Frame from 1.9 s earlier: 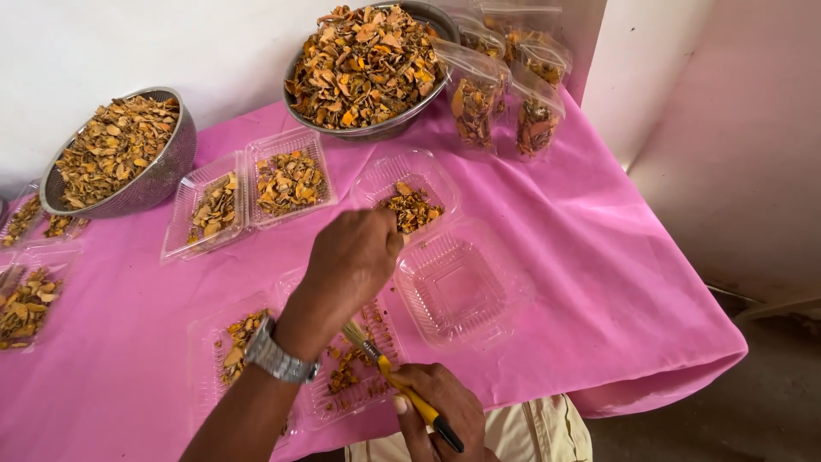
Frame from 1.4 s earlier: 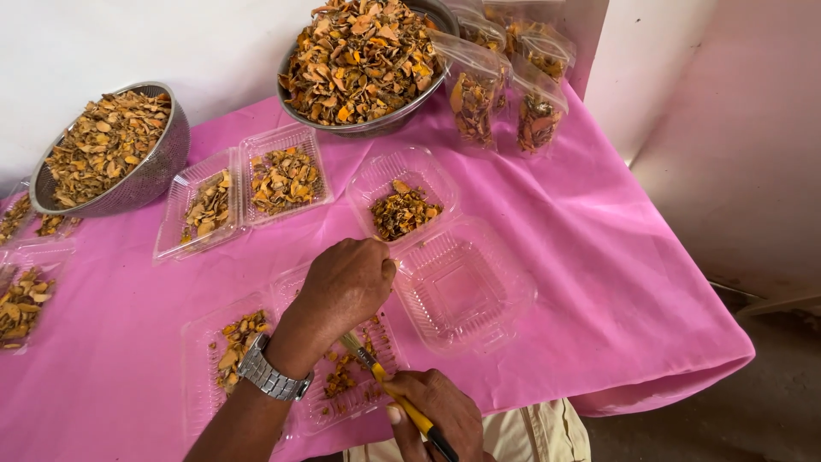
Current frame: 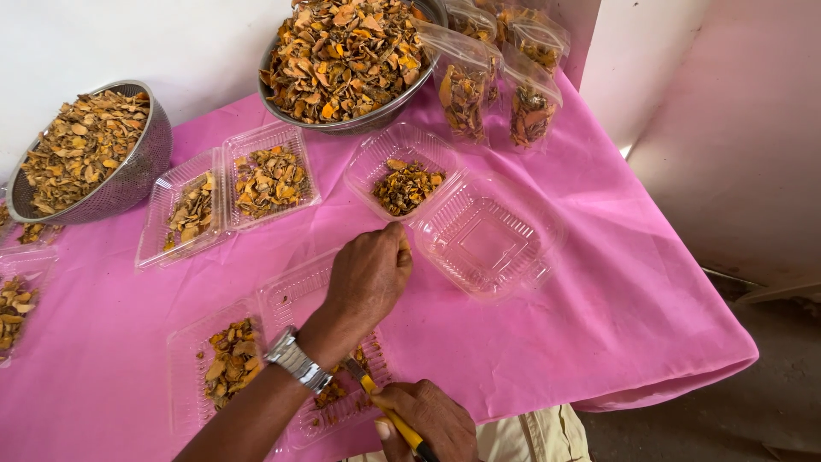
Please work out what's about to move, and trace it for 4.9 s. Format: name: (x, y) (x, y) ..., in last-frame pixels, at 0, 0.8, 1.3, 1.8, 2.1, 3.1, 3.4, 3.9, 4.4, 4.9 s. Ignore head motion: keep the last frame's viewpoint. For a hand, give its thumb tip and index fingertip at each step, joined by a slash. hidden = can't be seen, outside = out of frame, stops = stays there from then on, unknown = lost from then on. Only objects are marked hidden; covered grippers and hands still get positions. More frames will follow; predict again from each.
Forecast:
yellow-handled paintbrush: (389, 412) (382, 412) (384, 411) (375, 398) (374, 395) (384, 433) (373, 410) (370, 437) (384, 456) (395, 461)
square clear clamshell container with small dried bits: (445, 208) (444, 210) (444, 210) (446, 209) (449, 210) (439, 272) (431, 271) stops
left hand: (399, 257)/(400, 263) (369, 289)/(365, 283) (362, 296)/(377, 300) (382, 203)/(387, 199) (383, 195)/(390, 195) (423, 280)/(416, 253) (314, 325)/(311, 318) (309, 386)/(331, 357) (328, 371)/(332, 366) (336, 385)/(335, 385)
right hand: (383, 414)/(371, 396) (380, 417)/(368, 398) (381, 419)/(371, 397) (380, 417)/(371, 394) (379, 421)/(368, 397) (369, 434)/(363, 407) (373, 430)/(368, 398) (371, 458)/(368, 424) outside/(384, 440) outside/(390, 445)

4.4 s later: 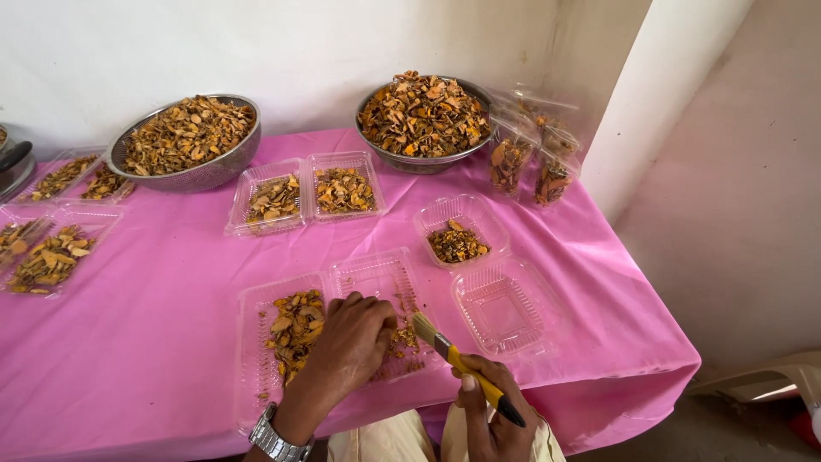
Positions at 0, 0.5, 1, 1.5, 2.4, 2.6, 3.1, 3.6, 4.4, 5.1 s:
yellow-handled paintbrush: (466, 367) (472, 373) (453, 370) (455, 370) (452, 374) (451, 369) (457, 361) (445, 357) (457, 363) (467, 352)
left hand: (390, 334)/(392, 332) (389, 350)/(389, 349) (375, 353)/(397, 337) (378, 374)/(376, 337) (371, 365)/(384, 338) (375, 361)/(393, 325) (383, 348)/(386, 341) (382, 319)/(381, 319) (442, 223)/(449, 238) (392, 353)/(375, 323)
right hand: (469, 377)/(461, 361) (473, 383)/(466, 365) (455, 383)/(446, 359) (457, 383)/(450, 360) (454, 386)/(448, 367) (454, 380)/(448, 360) (459, 370)/(453, 351) (456, 367)/(443, 353) (461, 371)/(452, 355) (471, 365)/(466, 346)

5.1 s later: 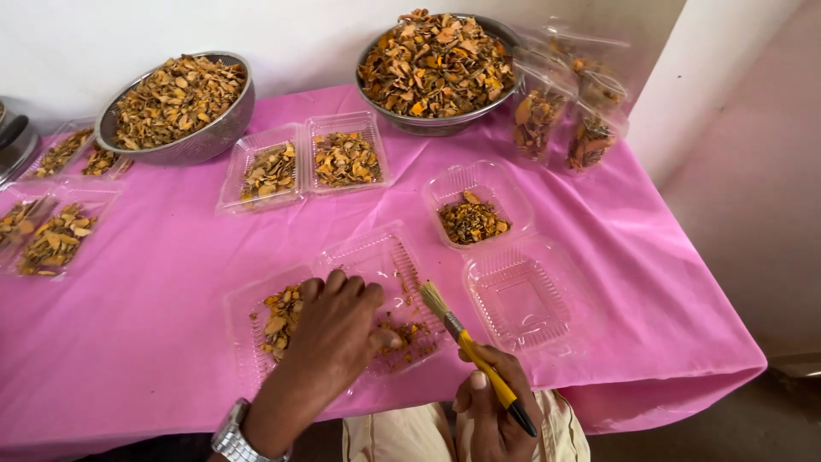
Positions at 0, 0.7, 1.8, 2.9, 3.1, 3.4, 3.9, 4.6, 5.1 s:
yellow-handled paintbrush: (476, 355) (475, 355) (476, 357) (476, 357) (476, 356) (477, 356) (475, 357) (452, 361) (455, 363)
left hand: (395, 345)/(377, 311) (405, 328)/(399, 312) (385, 348)/(392, 324) (389, 353)/(402, 324) (359, 352)/(400, 330) (371, 346)/(400, 340) (375, 348)/(399, 333) (380, 305)/(386, 302) (397, 252)/(400, 255)
right hand: (479, 373)/(475, 347) (478, 370)/(473, 347) (480, 374)/(474, 349) (481, 373)/(473, 350) (480, 374)/(472, 349) (481, 372)/(471, 352) (480, 374)/(471, 349) (460, 379)/(445, 355) (460, 379)/(451, 354)

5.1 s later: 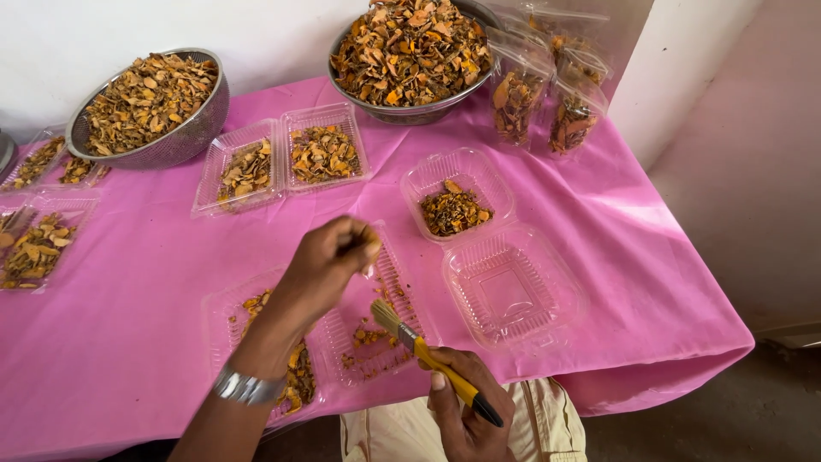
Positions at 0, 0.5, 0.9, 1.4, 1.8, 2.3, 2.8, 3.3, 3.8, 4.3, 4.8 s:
yellow-handled paintbrush: (434, 362) (435, 363) (450, 351) (455, 350) (457, 351) (459, 356) (458, 359) (452, 356) stops
left hand: (374, 250)/(377, 253) (444, 197)/(449, 211) (393, 220)/(389, 234) (389, 338)/(391, 303) (374, 348)/(393, 324) (368, 364)/(348, 340) (367, 349)/(356, 340) (364, 349)/(356, 344) (379, 364)/(395, 334) (391, 372)/(353, 336) (357, 348)/(370, 339)
right hand: (438, 378)/(430, 352) (436, 378)/(433, 354) (454, 370)/(447, 342) (456, 368)/(449, 343) (458, 369)/(450, 343) (459, 372)/(460, 346) (459, 375)/(460, 349) (454, 372)/(450, 348) stops

